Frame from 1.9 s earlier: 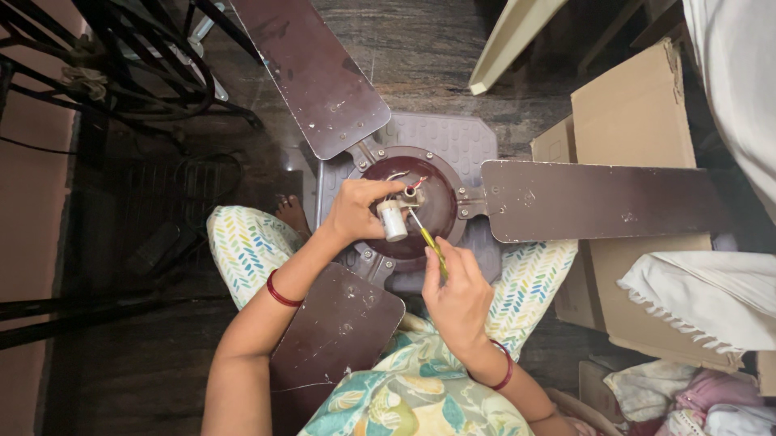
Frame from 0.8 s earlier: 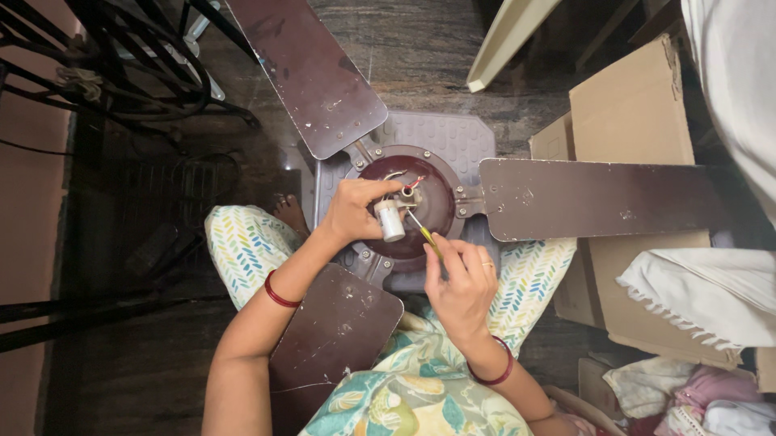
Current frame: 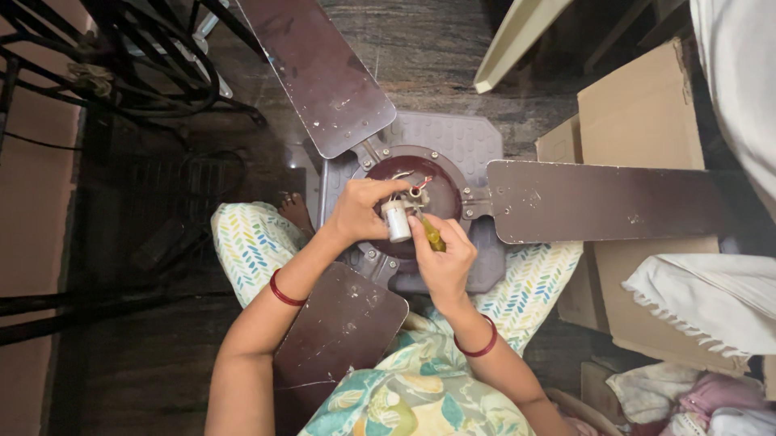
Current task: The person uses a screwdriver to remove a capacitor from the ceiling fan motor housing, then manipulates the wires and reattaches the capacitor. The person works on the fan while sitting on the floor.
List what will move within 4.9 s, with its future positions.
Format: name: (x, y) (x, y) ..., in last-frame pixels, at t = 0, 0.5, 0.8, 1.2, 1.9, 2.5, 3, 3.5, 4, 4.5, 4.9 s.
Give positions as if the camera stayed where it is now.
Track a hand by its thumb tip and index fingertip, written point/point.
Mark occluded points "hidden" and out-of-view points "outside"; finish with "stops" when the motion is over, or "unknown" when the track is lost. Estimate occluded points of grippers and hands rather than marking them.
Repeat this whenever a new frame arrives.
yellow-handled screwdriver: (429, 229) (429, 224) (429, 225) (430, 225) (426, 224) (422, 225) (409, 226) (436, 245) stops
left hand: (402, 220)/(406, 188) (396, 223)/(407, 184) (405, 231)/(408, 186) (409, 241)/(408, 189) stops
right hand: (415, 220)/(424, 214) (414, 214)/(425, 211) (415, 214)/(425, 211) (417, 216)/(425, 210) (417, 219)/(425, 209) (414, 221)/(424, 211) (412, 219)/(421, 210) (446, 256)/(435, 250) (442, 251)/(438, 239) stops

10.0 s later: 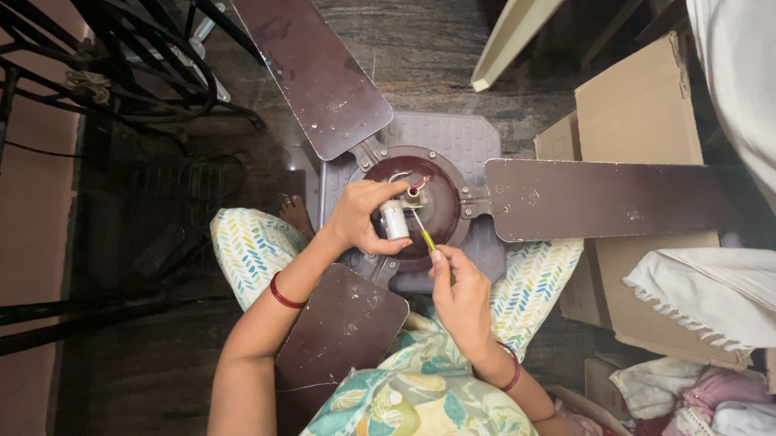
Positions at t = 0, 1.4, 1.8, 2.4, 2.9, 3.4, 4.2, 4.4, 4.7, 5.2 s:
yellow-handled screwdriver: (432, 245) (436, 249) (435, 249) (433, 247) (432, 246) (433, 243) (433, 229) (430, 229) (429, 230) (424, 231)
right hand: (437, 254)/(438, 248) (433, 257)/(444, 249) (432, 256)/(441, 249) (435, 257)/(441, 247) (433, 256)/(441, 243) (436, 253)/(443, 251) (418, 221)/(426, 214) (416, 219)/(425, 214) (416, 221)/(425, 213) (412, 227)/(421, 214)

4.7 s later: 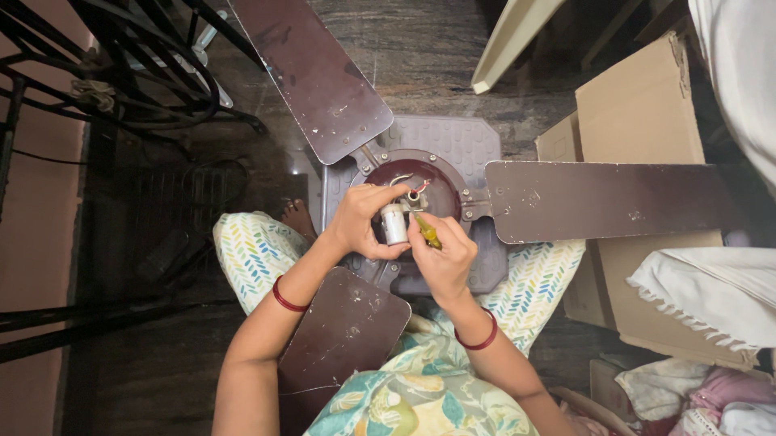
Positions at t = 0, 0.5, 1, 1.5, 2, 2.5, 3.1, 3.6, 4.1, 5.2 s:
yellow-handled screwdriver: (427, 230) (422, 232) (425, 228) (421, 229) (425, 228) (426, 227) (430, 229) (471, 248) (481, 246) (465, 224)
left hand: (402, 243)/(405, 189) (403, 243)/(406, 189) (404, 243)/(404, 187) (402, 243)/(404, 189) (403, 243)/(405, 190) (403, 243)/(404, 189) (404, 242)/(405, 188) (406, 238)/(405, 183) (407, 237)/(407, 182) (408, 241)/(391, 205)
right hand: (414, 221)/(422, 214) (410, 227)/(418, 214) (412, 220)/(421, 213) (409, 225)/(416, 214) (410, 219)/(421, 214) (414, 218)/(420, 214) (415, 218)/(423, 213) (445, 241)/(453, 236) (482, 250)/(484, 241) (446, 227)/(445, 215)

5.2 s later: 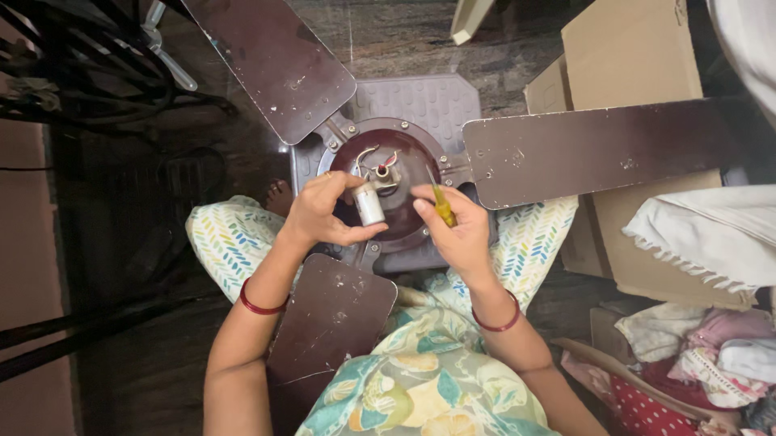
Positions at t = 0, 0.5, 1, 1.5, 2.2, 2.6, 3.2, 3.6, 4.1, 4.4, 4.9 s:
yellow-handled screwdriver: (440, 200) (406, 180) (415, 187) (409, 200) (427, 216) (367, 208) (368, 196) (380, 204) (461, 158) (400, 121) (382, 124)
white cylindrical capacitor: (369, 205) (372, 208) (373, 221) (365, 231) (347, 231) (341, 232) stops
left hand: (382, 224)/(359, 188) (387, 225)/(362, 195) (386, 237)/(361, 205) (377, 251)/(357, 216) (347, 253)/(347, 212) (337, 252)/(345, 212) (335, 248)/(344, 208) (346, 261)/(345, 197) (354, 173)/(357, 163) (355, 169)/(358, 161) (352, 164)/(354, 156)
right hand: (420, 204)/(418, 192) (396, 197)/(394, 164) (399, 204)/(402, 173) (391, 215)/(397, 184) (403, 214)/(415, 212) (384, 216)/(369, 189) (376, 201)/(368, 184) (379, 203)/(373, 189) (446, 137)/(436, 142) (381, 141)/(378, 146) (367, 150)/(365, 152)

